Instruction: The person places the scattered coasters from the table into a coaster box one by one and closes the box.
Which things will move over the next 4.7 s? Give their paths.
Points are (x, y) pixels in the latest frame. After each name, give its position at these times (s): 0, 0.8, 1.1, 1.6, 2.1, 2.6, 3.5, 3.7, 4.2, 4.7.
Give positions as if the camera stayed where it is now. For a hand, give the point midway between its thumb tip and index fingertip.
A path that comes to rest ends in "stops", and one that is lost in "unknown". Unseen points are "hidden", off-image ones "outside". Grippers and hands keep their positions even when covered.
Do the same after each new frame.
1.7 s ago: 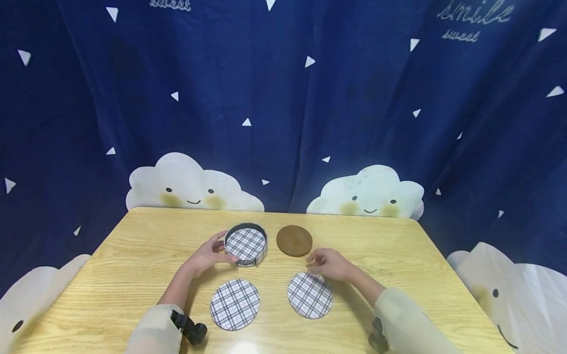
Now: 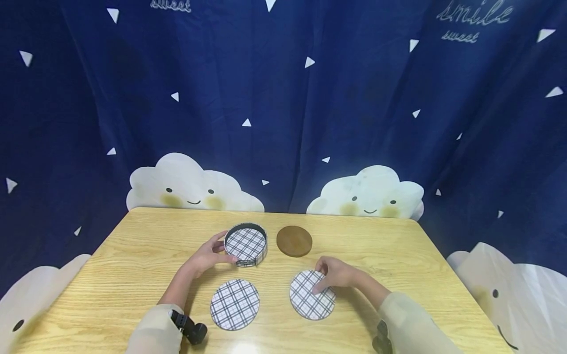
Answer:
round plaid coaster: (312, 295) (313, 294) (314, 293) (313, 285) (310, 277) (309, 272) (307, 263) (306, 261) (300, 254) (293, 250)
right hand: (318, 282) (316, 276) (317, 275) (318, 267) (316, 259) (317, 254) (316, 248) (315, 246) (310, 240) (305, 237)

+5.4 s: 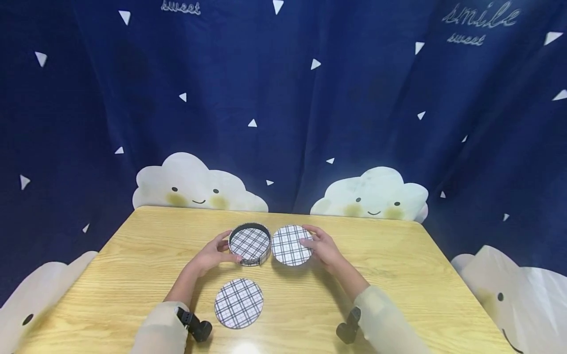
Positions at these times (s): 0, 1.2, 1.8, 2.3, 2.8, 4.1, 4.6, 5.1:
round plaid coaster: (292, 245) (272, 240) (265, 238) (259, 238) (254, 238) (248, 238) stops
right hand: (303, 233) (286, 227) (280, 227) (275, 226) (272, 227) (266, 226) (266, 229) (266, 232)

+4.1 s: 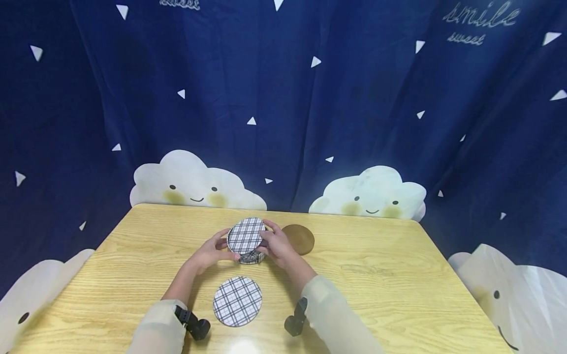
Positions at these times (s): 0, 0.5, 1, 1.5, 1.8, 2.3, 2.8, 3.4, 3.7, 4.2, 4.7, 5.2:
right hand: (265, 225) (265, 227) (265, 231) (266, 232) (266, 232) (266, 234) (265, 237) (269, 242) (268, 249) (260, 259) (248, 275) (242, 284)

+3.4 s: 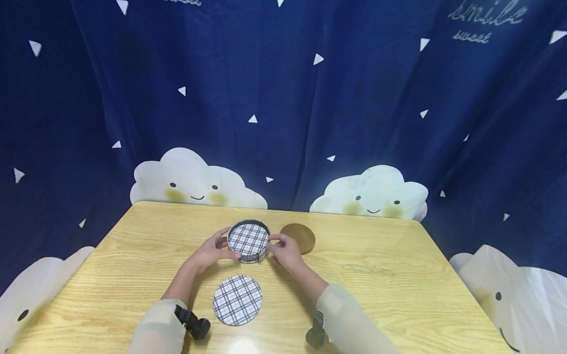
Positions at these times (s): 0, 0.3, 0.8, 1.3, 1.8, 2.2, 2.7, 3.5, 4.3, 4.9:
round plaid coaster: (237, 300) (237, 300) (237, 300) (237, 300) (237, 300) (237, 300) (240, 300) (246, 301) (255, 300) (263, 289)
right hand: (270, 241) (269, 248) (260, 258) (248, 275) (242, 283) (241, 285) (245, 285) (251, 281) (260, 279) (268, 270)

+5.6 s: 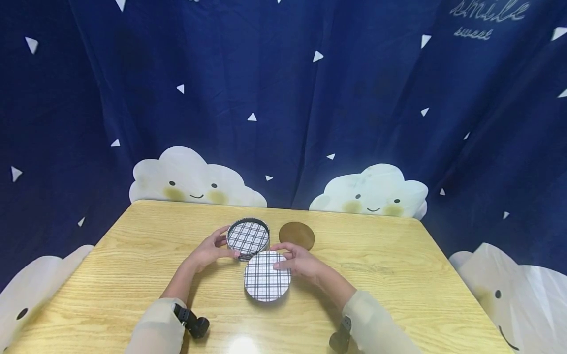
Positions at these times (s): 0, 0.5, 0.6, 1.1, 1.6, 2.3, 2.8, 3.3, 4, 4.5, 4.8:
round plaid coaster: (268, 276) (270, 269) (271, 268) (270, 260) (268, 253) (265, 245) (262, 240) (258, 238) (253, 234) stops
right hand: (275, 258) (280, 252) (280, 251) (280, 244) (281, 239) (280, 232) (278, 229) (274, 227) (270, 225) stops

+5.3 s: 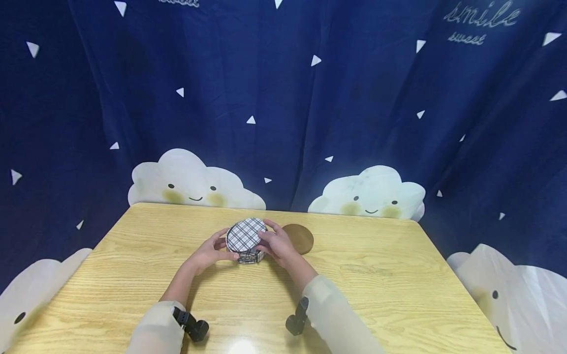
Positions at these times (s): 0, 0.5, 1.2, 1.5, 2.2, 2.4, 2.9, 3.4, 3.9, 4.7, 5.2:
right hand: (264, 226) (264, 228) (265, 229) (265, 231) (266, 234) (266, 234) (264, 235) (268, 235) (288, 232) (295, 236) (290, 239)

